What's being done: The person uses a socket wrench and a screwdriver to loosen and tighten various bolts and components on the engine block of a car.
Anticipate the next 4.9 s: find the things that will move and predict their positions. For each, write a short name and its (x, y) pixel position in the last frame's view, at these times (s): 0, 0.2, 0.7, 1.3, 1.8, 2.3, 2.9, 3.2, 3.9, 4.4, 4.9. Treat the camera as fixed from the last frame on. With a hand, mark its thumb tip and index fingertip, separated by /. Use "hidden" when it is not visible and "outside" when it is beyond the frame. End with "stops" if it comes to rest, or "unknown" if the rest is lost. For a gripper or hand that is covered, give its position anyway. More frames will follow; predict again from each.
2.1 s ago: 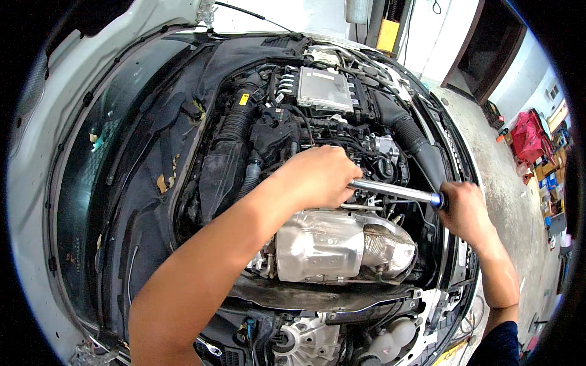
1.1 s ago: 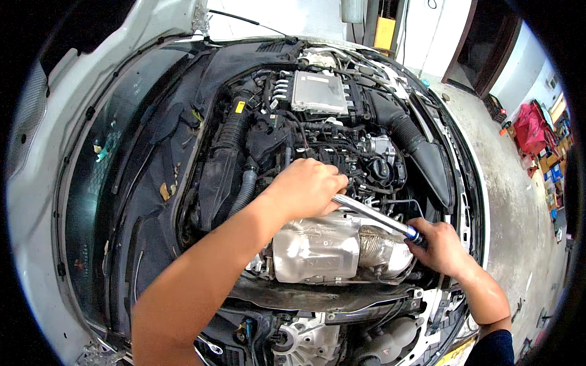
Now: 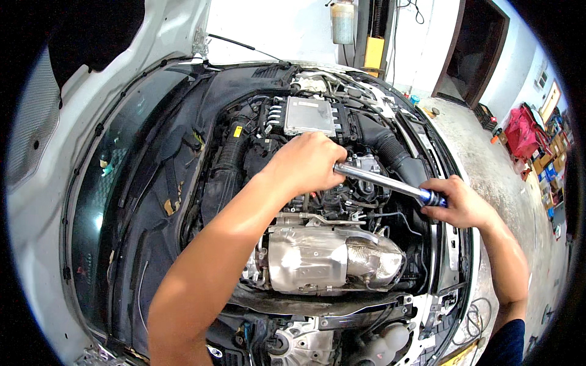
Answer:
ratchet wrench with blue handle: (385, 182) (388, 173) (403, 184) (502, 258) outside outside outside hidden (483, 323) (473, 332) (487, 328)
long extension bar with swivel socket: hidden (311, 188) (321, 195) (416, 318) hidden hidden (514, 354) (522, 337) (489, 308) (475, 320) (486, 314)
spark plug: hidden hidden hidden hidden hidden hidden hidden hidden (459, 291) (443, 291) (478, 273)
left hand: (336, 175)/(334, 162) (341, 164)/(341, 150) (354, 171)/(353, 157) (498, 231)/(552, 186) unknown
right hand: (428, 211)/(423, 194) (426, 211)/(422, 194) (436, 223)/(432, 204) (476, 293)/(487, 272) outside outside outside outside (490, 328)/(488, 329) (481, 335)/(478, 337) (494, 333)/(491, 337)

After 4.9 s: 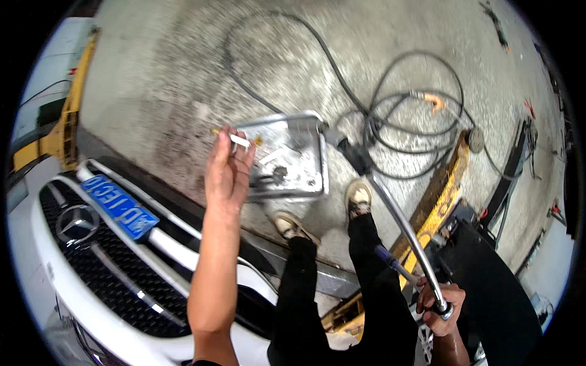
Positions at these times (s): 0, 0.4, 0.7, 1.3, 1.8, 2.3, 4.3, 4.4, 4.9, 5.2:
ratchet wrench with blue handle: (405, 274) hidden hidden hidden hidden hidden outside outside outside outside
long extension bar with swivel socket: (389, 201) hidden hidden hidden hidden hidden outside outside outside (121, 364)

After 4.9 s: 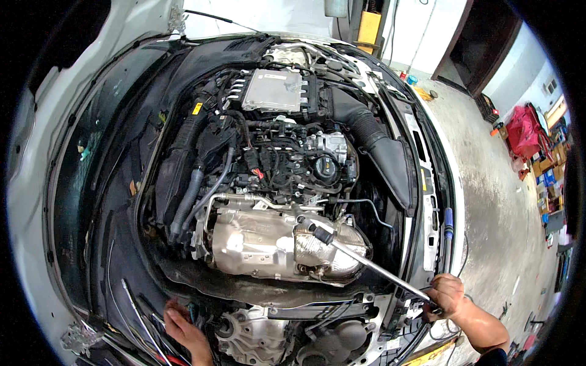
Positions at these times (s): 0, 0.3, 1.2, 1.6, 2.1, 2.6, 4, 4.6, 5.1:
ratchet wrench with blue handle: (448, 254) (438, 249) (409, 218) (408, 178) (419, 202) (436, 293) (427, 295) (419, 316) (419, 316)
long extension bar with swivel socket: (362, 260) (370, 243) (356, 220) (346, 211) (347, 217) (332, 218) (253, 230) (267, 229) (255, 196)
left hand: (170, 309)/(178, 301) (171, 316)/(170, 308) (172, 323)/(171, 312) (170, 324)/(167, 317) (174, 323)/(169, 316) (307, 221)/(333, 222) (259, 219)/(270, 229) (271, 234)/(266, 231) (229, 194)/(250, 187)
right hand: (426, 303)/(428, 294) (431, 284)/(429, 279) (418, 249)/(412, 240) (411, 232)/(403, 220) (410, 241)/(405, 231) (353, 243)/(369, 199) (422, 244)/(430, 235) (421, 247)/(427, 240) (421, 250)/(427, 242)

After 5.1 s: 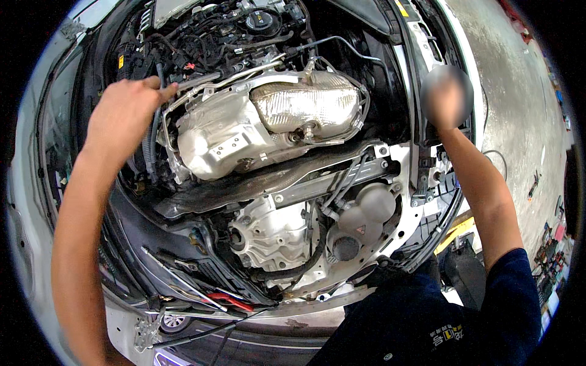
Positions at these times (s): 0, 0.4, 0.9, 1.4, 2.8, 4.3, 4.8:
long extension bar with swivel socket: (179, 88) (173, 84) (178, 74) (177, 78) (180, 62) (167, 72) (172, 121)
left hand: (149, 104)/(171, 83) (144, 102)/(169, 80) (142, 77)/(164, 64) (151, 84)/(165, 70) (160, 57)/(162, 50) (160, 73)/(152, 83) (172, 106)/(188, 115)
right hand: (432, 88)/(436, 78) (442, 88)/(449, 80) (443, 88)/(449, 77) (436, 89)/(440, 78) (442, 86)/(449, 76) (441, 86)/(448, 76) (430, 90)/(433, 82)

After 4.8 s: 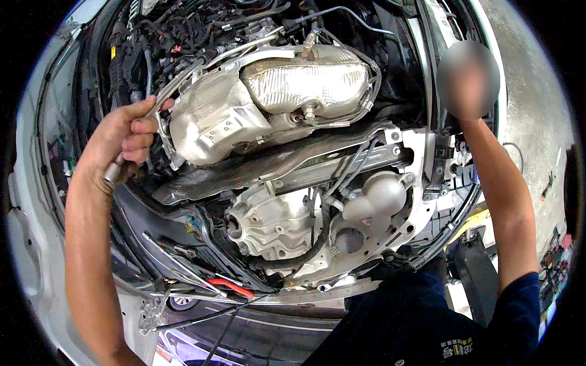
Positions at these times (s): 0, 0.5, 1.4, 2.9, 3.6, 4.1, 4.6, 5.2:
long extension bar with swivel socket: (154, 109) (187, 108) (138, 64) (171, 101) (170, 130) stops
long red-handled screwdriver: (239, 288) (239, 288) (239, 288) (239, 288) (239, 288) (232, 265) (234, 283) (266, 334)
left hand: (152, 93)/(171, 100) (190, 121)/(186, 113) (127, 76)/(135, 58) (171, 129)/(172, 108) (188, 265)/(182, 264) (246, 264)/(240, 263) (236, 278)/(248, 274) (286, 330)/(311, 331)
right hand: (452, 72)/(455, 64) (456, 74)/(458, 64) (462, 72)/(465, 62) (470, 75)/(472, 65) (474, 120)/(480, 106) (475, 209)/(490, 197) (455, 241)/(467, 228) (411, 291)/(414, 275)

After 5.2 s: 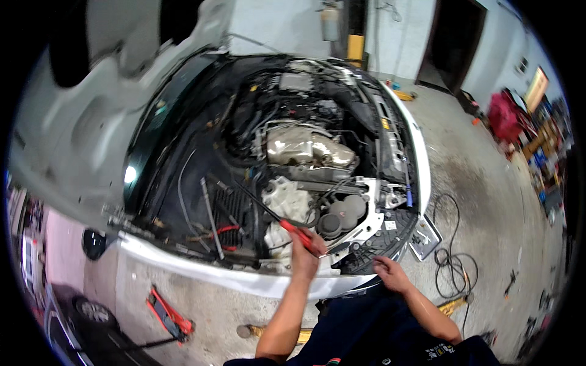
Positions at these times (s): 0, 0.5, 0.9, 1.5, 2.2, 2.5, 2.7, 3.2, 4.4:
long extension bar with swivel socket: (284, 129) (284, 129) (284, 129) (292, 108) (297, 95) (304, 100) (307, 105) (303, 109) (303, 117)
long red-handled screwdriver: (279, 220) (378, 194) (364, 124) (339, 116) (335, 115) (334, 115) (332, 114) (334, 117) (409, 198)
left hand: (291, 229)/(310, 236) (374, 220)/(368, 215) (266, 138)/(269, 143) (272, 106)/(273, 110) (298, 88)/(298, 92) (308, 98)/(308, 99) (309, 104)/(312, 101) (306, 110)/(309, 106) (309, 116)/(308, 114)
right hand: (378, 268)/(377, 258) (383, 205)/(380, 206) (378, 125)/(376, 122) (352, 111)/(348, 109) (348, 113)/(347, 114) (346, 114)/(343, 114) (343, 113)/(343, 115) (350, 117)/(347, 117) (421, 208)/(416, 210)

